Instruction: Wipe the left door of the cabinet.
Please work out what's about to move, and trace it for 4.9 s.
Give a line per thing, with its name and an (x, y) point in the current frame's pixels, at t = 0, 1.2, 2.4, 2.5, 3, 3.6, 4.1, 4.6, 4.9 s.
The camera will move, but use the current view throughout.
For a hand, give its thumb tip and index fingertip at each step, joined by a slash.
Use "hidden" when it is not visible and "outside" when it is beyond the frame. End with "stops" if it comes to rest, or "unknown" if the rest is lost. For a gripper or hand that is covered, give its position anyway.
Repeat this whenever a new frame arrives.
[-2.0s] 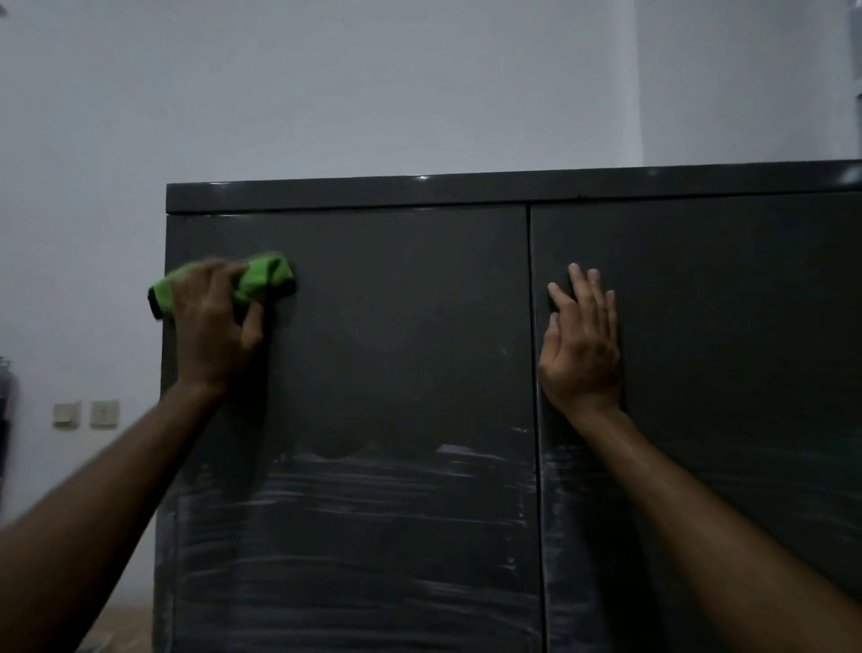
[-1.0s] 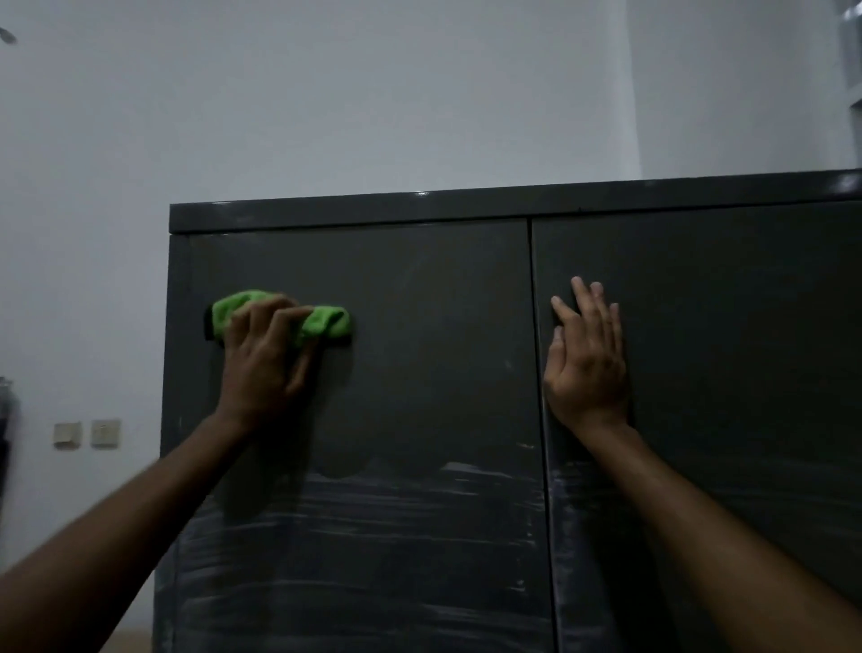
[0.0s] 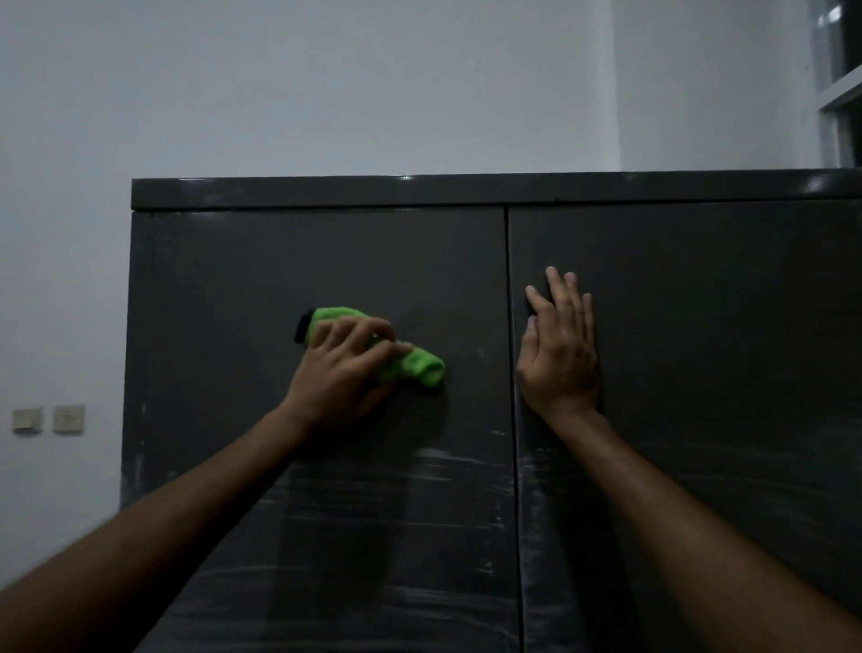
green and black cleaning cloth: (372, 346) (430, 330) (443, 466) (433, 437) (404, 457) (381, 546) (279, 543) (201, 535) (217, 460)
left hand: (401, 373)/(405, 344) (463, 348)/(455, 318) (471, 483)/(468, 451) (462, 445)/(455, 414) (435, 476)/(430, 441) (404, 569)/(410, 534) (309, 571)/(319, 529) (242, 552)/(235, 515) (251, 473)/(239, 441)
right hand: (537, 321)/(535, 290) (546, 328)/(535, 292) (546, 340)/(535, 292) stops

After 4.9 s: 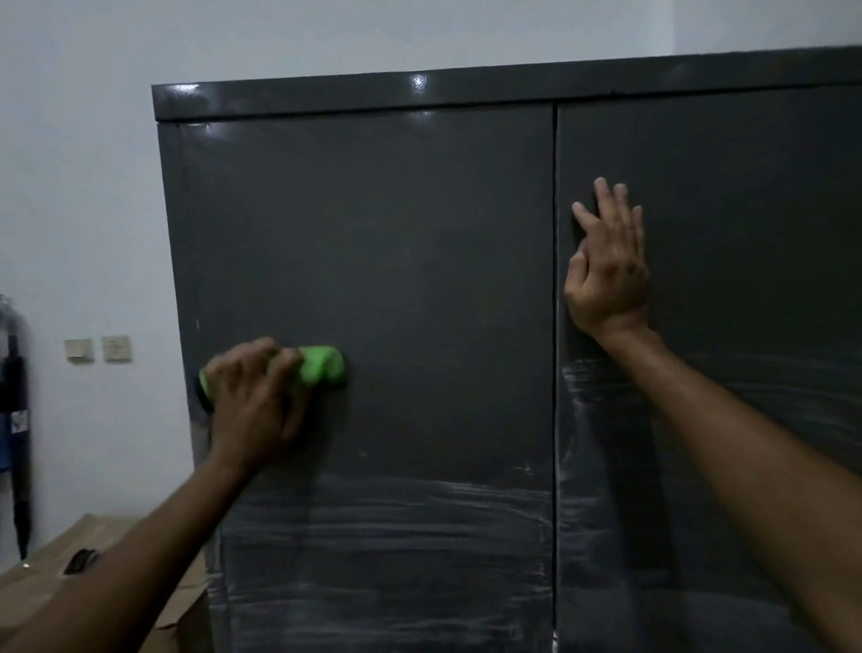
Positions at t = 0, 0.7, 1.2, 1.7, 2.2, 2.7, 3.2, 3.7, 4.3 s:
green and black cleaning cloth: (272, 373) (230, 420) (237, 483) (257, 514) (356, 505) (448, 463) (497, 406) (439, 398) (423, 484)
left hand: (305, 384)/(290, 356) (264, 426)/(249, 393) (271, 486)/(255, 458) (294, 521)/(287, 487) (384, 519)/(382, 482) (473, 470)/(462, 437) (523, 409)/(510, 382) (463, 391)/(448, 371) (451, 501)/(447, 468)
right hand: (589, 249)/(580, 206) (587, 250)/(581, 205) (589, 247)/(580, 206) (588, 249)/(580, 206) (589, 247)/(580, 207) (591, 248)/(580, 208) (595, 252)/(582, 212) (595, 257)/(579, 214) (514, 384)/(514, 344)

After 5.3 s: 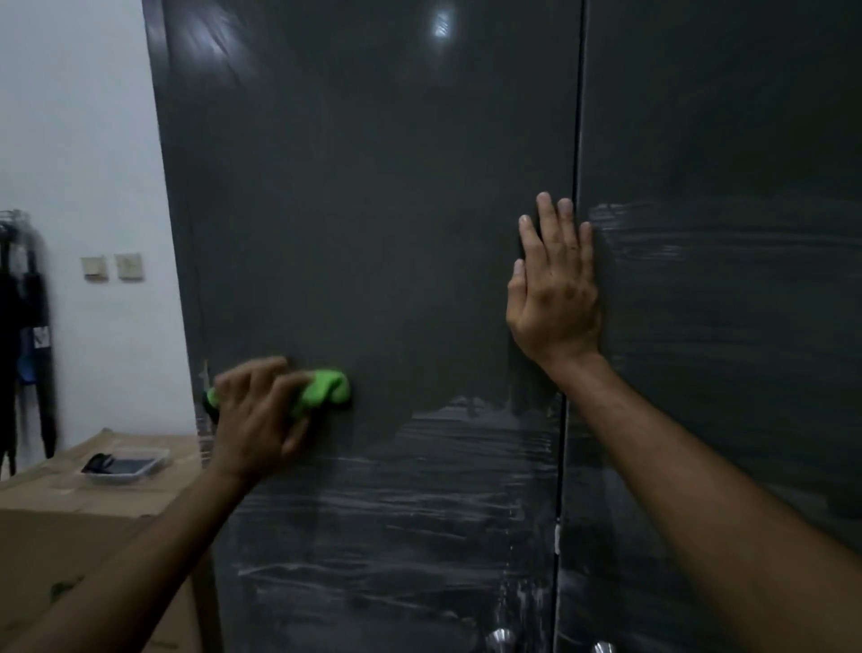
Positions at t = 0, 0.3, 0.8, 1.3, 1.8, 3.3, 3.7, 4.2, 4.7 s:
green and black cleaning cloth: (279, 392) (215, 321) (235, 350) (280, 463) (286, 490) (224, 455) (273, 482) (321, 455) (395, 414)
left hand: (313, 401)/(302, 373) (246, 321)/(225, 302) (265, 350)/(246, 332) (259, 400)/(285, 419) (287, 482)/(302, 436) (241, 451)/(191, 436) (286, 491)/(257, 440) (332, 453)/(307, 406) (398, 427)/(377, 410)

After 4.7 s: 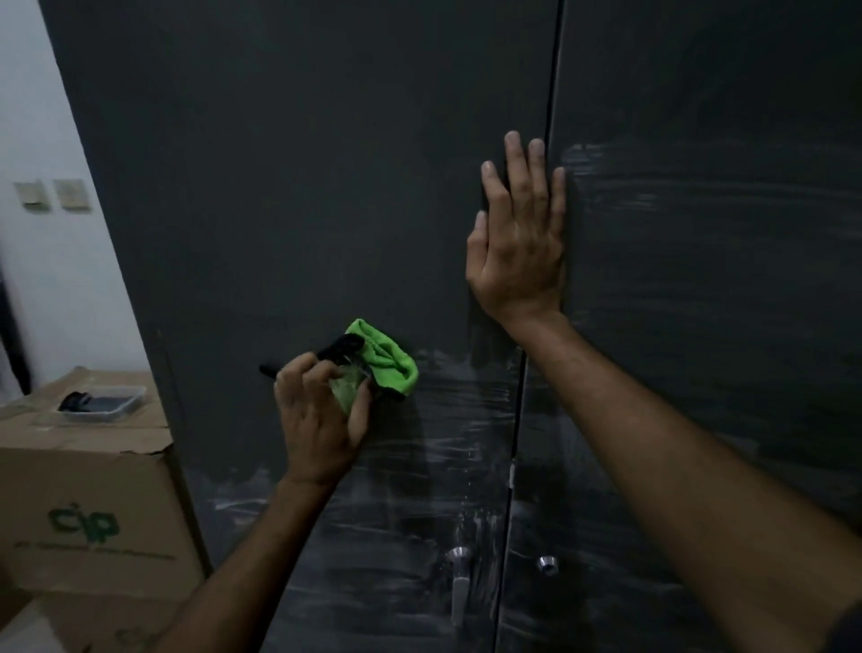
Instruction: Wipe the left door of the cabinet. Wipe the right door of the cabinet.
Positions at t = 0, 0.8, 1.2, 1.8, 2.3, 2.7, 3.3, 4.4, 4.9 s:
green and black cleaning cloth: (356, 366) (379, 346) (418, 342) (476, 286) (580, 178) (663, 107) (656, 215) (608, 218) (638, 217)
left hand: (359, 378)/(337, 363) (421, 339)/(393, 341) (465, 342)/(439, 335) (514, 296)/(490, 272) (517, 206)/(558, 151) (579, 110)/(591, 82) (595, 119)/(627, 51) (593, 125)/(630, 51) (594, 128)/(630, 55)
right hand: (489, 214)/(497, 161) (489, 214)/(492, 168) (504, 215)/(497, 172) (565, 278)/(553, 260) (531, 229)/(569, 160) (607, 139)/(670, 82) (603, 226)/(676, 208) (556, 244)/(619, 203) (587, 245)/(649, 203)

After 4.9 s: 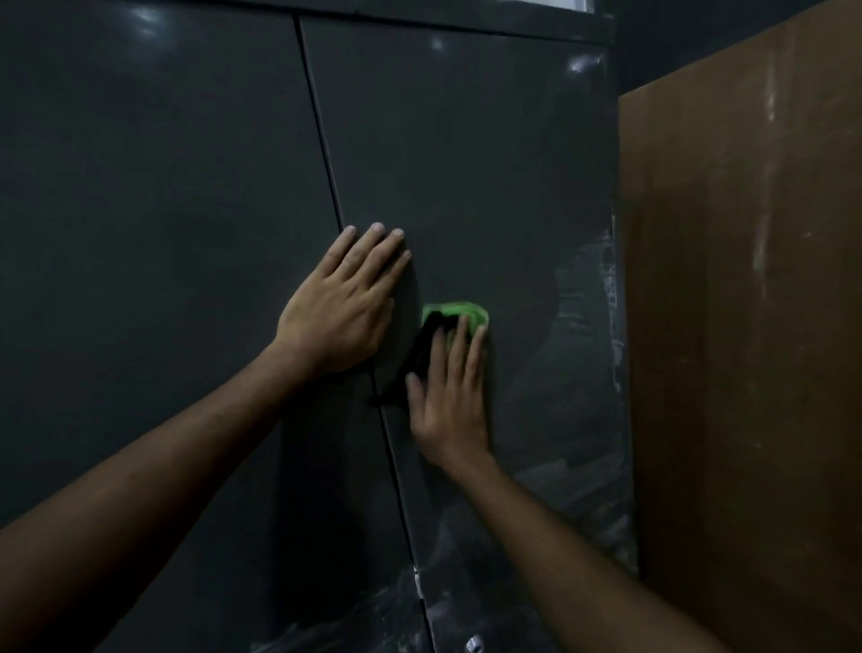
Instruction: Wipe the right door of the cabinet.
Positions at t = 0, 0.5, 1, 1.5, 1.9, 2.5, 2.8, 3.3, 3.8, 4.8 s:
green and black cleaning cloth: (442, 342) (510, 297) (575, 274) (601, 235) (605, 235) (612, 222) (615, 267) (598, 275) (566, 297) (592, 365)
left hand: (392, 296)/(399, 243) (391, 294)/(397, 242) (392, 295)/(396, 241) (396, 298)/(397, 242) (397, 299)/(397, 244) (396, 298)/(394, 246) (395, 299)/(395, 245) (396, 298)/(394, 244) (433, 331)/(423, 279) (440, 352)/(424, 299)
right hand: (414, 372)/(445, 330) (480, 313)/(520, 285) (551, 281)/(590, 264) (581, 235)/(614, 225) (589, 247)/(617, 225) (598, 240)/(614, 212) (603, 284)/(619, 254) (577, 306)/(595, 264) (557, 339)/(562, 289) (623, 406)/(595, 367)

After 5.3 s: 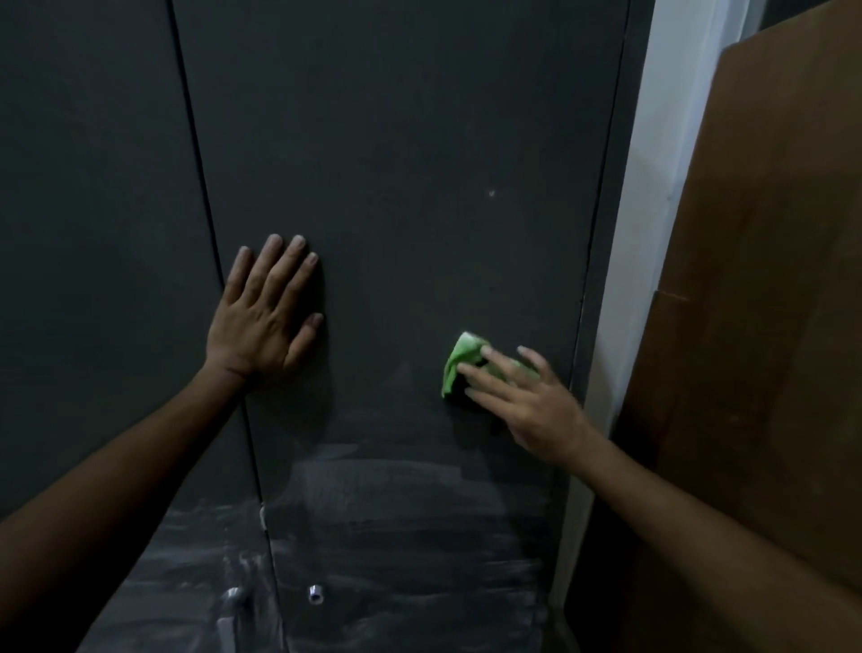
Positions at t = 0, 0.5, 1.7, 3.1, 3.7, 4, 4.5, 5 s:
green and black cleaning cloth: (482, 369) (448, 370) (512, 435) (478, 472) (374, 412) (376, 445) (368, 436) (434, 428)
right hand: (512, 400)/(471, 381) (449, 391)/(422, 386) (515, 456)/(481, 431) (487, 505)/(449, 477) (368, 440)/(339, 404) (364, 466)/(337, 451) (359, 457)/(330, 435) (433, 452)/(399, 429)

